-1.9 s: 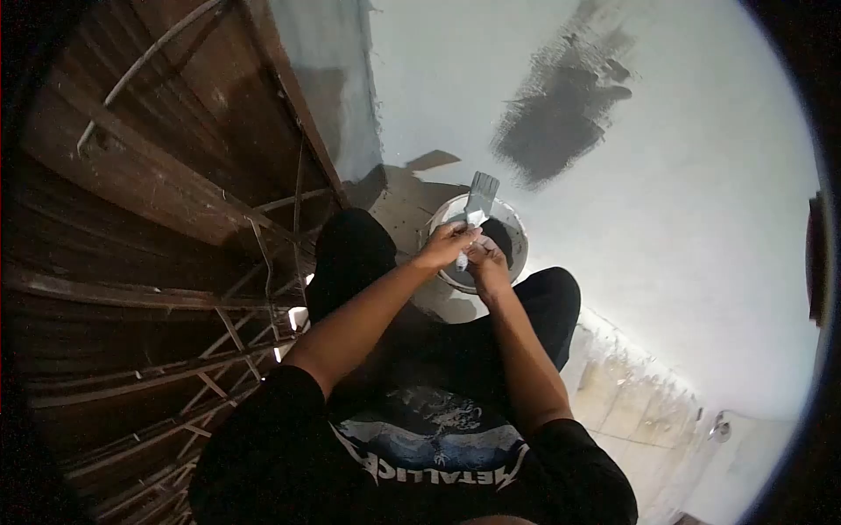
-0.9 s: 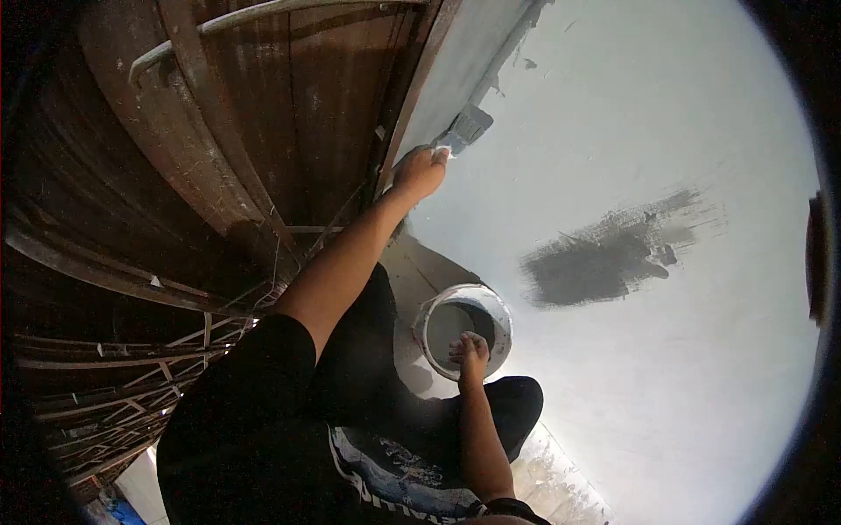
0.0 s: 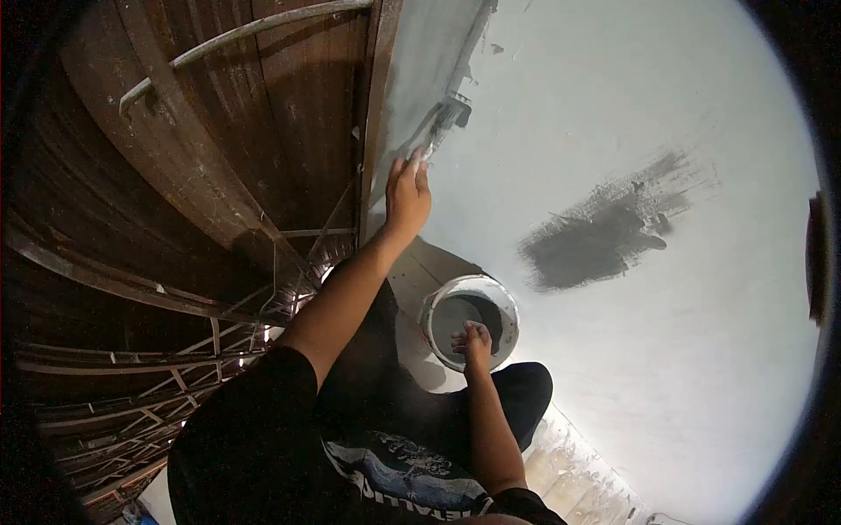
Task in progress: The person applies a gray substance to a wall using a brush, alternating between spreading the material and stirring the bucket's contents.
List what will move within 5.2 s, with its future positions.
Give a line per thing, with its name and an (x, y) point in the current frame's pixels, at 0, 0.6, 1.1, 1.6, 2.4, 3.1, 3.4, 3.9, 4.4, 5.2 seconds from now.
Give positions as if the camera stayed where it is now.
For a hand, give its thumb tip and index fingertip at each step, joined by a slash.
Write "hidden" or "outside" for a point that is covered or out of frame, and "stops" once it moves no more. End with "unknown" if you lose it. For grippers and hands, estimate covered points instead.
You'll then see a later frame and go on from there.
paintbrush with white handle: (438, 130) (448, 130) (462, 143) (466, 150) (485, 244) (472, 178) (473, 154) (468, 180) (542, 348) (498, 325)
left hand: (424, 167)/(420, 149) (435, 161)/(433, 140) (443, 174)/(444, 153) (449, 176)/(451, 157) (451, 254)/(451, 256) (383, 25)/outside (376, 29)/(332, 2) (365, 24)/outside (366, 47)/outside (306, 358)/(300, 356)
right hand: (469, 324)/(466, 324) (465, 325)/(461, 326) (464, 330)/(461, 331) (461, 327)/(458, 330) (471, 274)/(448, 269) (467, 188)/(449, 202) (464, 162)/(448, 174) (463, 189)/(447, 208) (536, 363)/(518, 370) (491, 341)/(483, 342)

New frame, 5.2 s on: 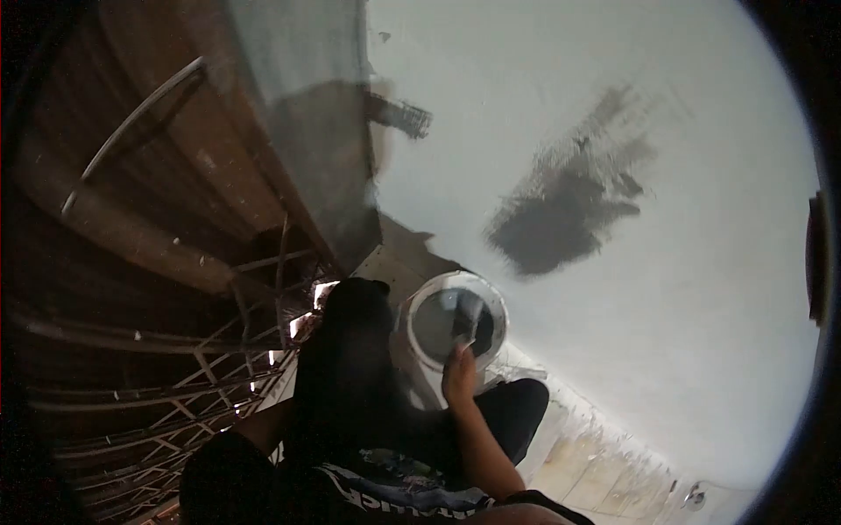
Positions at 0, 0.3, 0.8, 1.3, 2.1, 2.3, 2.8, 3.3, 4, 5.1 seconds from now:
paintbrush with white handle: (464, 327) (449, 321) (461, 305) (473, 343) (480, 351) (473, 345) (464, 323) (443, 305) (443, 342) (463, 323)
left hand: (294, 379)/(290, 377) (304, 353)/(300, 355) (271, 338)/(271, 337) (291, 330)/(297, 329) (359, 269)/(362, 267) (337, 260)/(347, 253) (419, 281)/(418, 267) (408, 307)/(418, 282) (412, 303)/(416, 285) (415, 297)/(413, 268)
right hand: (456, 346)/(451, 346) (446, 339)/(444, 340) (458, 315)/(452, 327) (462, 362)/(453, 360) (473, 366)/(465, 367) (465, 359)/(461, 357) (461, 322)/(459, 318) (438, 318)/(445, 307) (458, 339)/(463, 334) (485, 324)/(480, 329)

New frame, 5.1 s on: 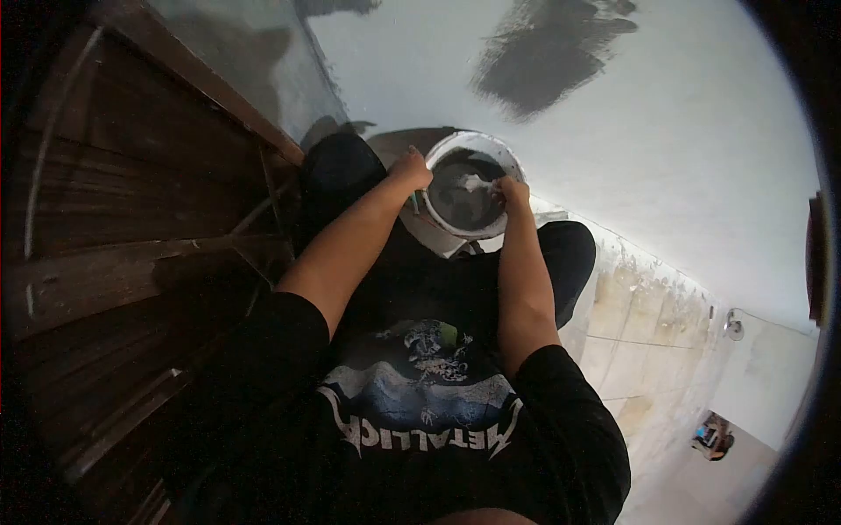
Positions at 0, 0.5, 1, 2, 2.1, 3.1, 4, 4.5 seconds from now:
paintbrush with white handle: (477, 184) (495, 176) (508, 147) (376, 54) (364, 37) (374, 29) (417, 43) (418, 45)
left hand: (424, 173)/(409, 146) (431, 130)/(427, 121) (425, 146)/(429, 140) (382, 112)/(394, 123) (373, 112)/(388, 116) (383, 124)/(389, 126) stops
right hand: (500, 177)/(496, 184) (511, 195)/(502, 189) (506, 173)/(502, 165) (366, 82)/(368, 80) (356, 73)/(359, 69) (359, 62)/(359, 68) (403, 71)/(398, 76) (410, 94)/(426, 63)

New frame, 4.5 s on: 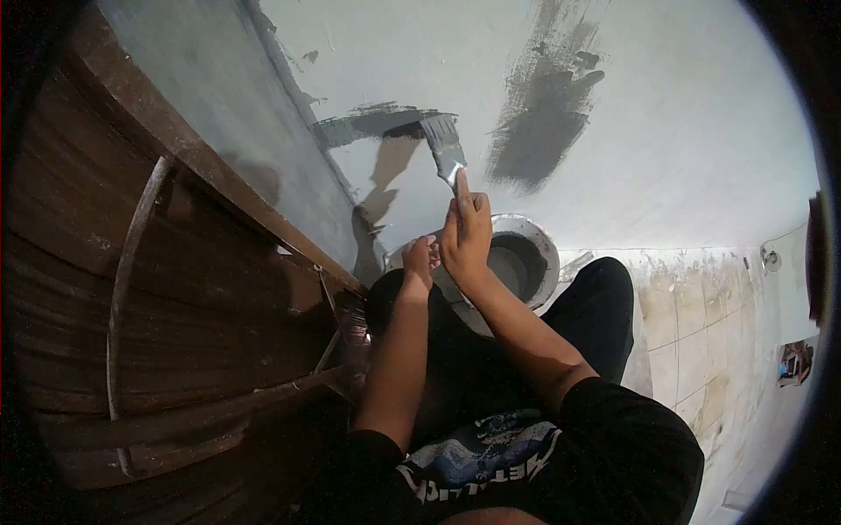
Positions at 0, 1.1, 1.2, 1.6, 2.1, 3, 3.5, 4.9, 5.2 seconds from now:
paintbrush with white handle: (449, 160) (472, 160) (480, 173) (493, 151) (488, 144) (518, 160) (488, 164) (436, 203) (408, 119)
left hand: (428, 236)/(432, 238) (429, 238)/(432, 238) (430, 237)/(432, 237) (430, 237)/(432, 241) (431, 239)/(431, 242) (428, 238)/(432, 239) (428, 241)/(434, 239) (406, 239)/(413, 239) (387, 240)/(400, 241)
right hand: (456, 206)/(462, 175) (484, 192)/(483, 181) (493, 197)/(491, 182) (506, 180)/(503, 165) (509, 170)/(505, 162) (530, 182)/(530, 168) (502, 187)/(500, 176) (439, 215)/(430, 229) (413, 140)/(406, 164)

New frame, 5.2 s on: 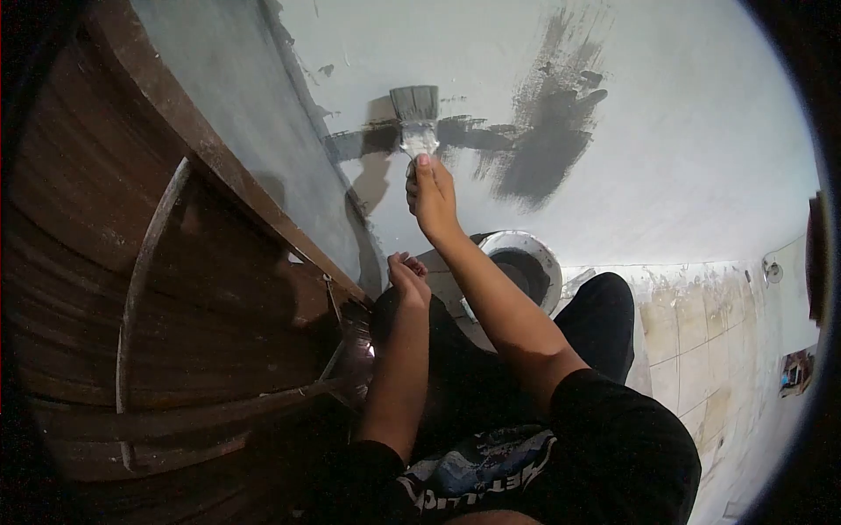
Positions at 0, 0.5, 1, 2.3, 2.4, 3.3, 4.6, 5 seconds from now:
paintbrush with white handle: (419, 135) (405, 221) (374, 166) (411, 213) (413, 217) (474, 172) (482, 238) (501, 257)
left hand: (394, 253)/(406, 255) (389, 254)/(401, 250) (410, 251)/(418, 254) (430, 249)/(436, 249) (445, 248)/(447, 251) (420, 251)/(422, 256) (448, 261)/(450, 265) (504, 274)/(507, 277)
right hand: (424, 156)/(416, 179) (400, 225)/(396, 240) (375, 185)/(372, 203) (413, 225)/(407, 239) (416, 228)/(414, 242) (468, 214)/(479, 183) (484, 260)/(495, 241) (499, 290)/(512, 275)

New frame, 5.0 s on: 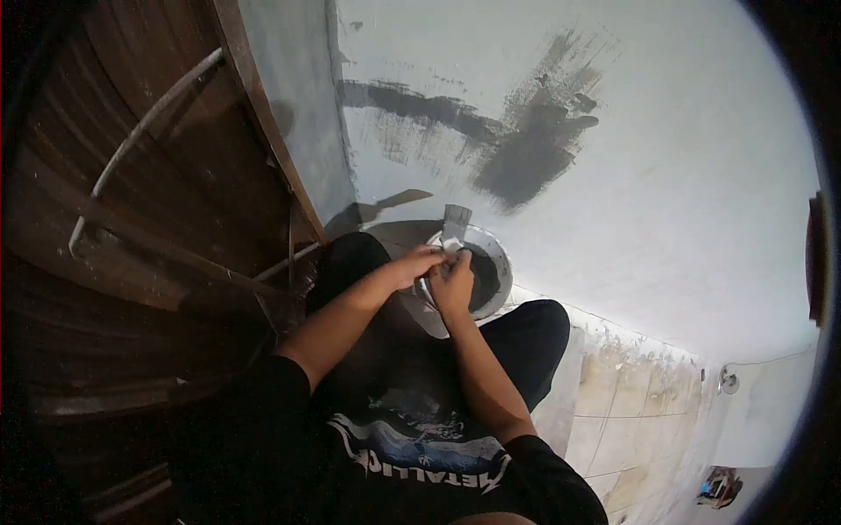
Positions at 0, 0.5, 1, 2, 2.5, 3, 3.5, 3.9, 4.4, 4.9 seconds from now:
paintbrush with white handle: (452, 236) (435, 186) (471, 152) (455, 225) (475, 234) (462, 279) (458, 284) (458, 283) (479, 276) (516, 231)
left hand: (450, 254)/(452, 259) (439, 188)/(440, 201) (463, 168)/(466, 180) (456, 226)/(458, 236) (454, 237)/(457, 244) (440, 246)/(437, 251) (438, 243)/(436, 249) (437, 243)/(436, 249) (419, 239)/(420, 241) (431, 241)/(432, 243)
right hand: (437, 262)/(455, 255) (458, 265)/(470, 251) (467, 262)/(485, 247) (469, 257)/(472, 256) (481, 257)/(480, 260) (465, 274)/(476, 273) (460, 279)/(473, 276) (459, 280)/(470, 277) (501, 279)/(496, 284) (509, 257)/(505, 253)

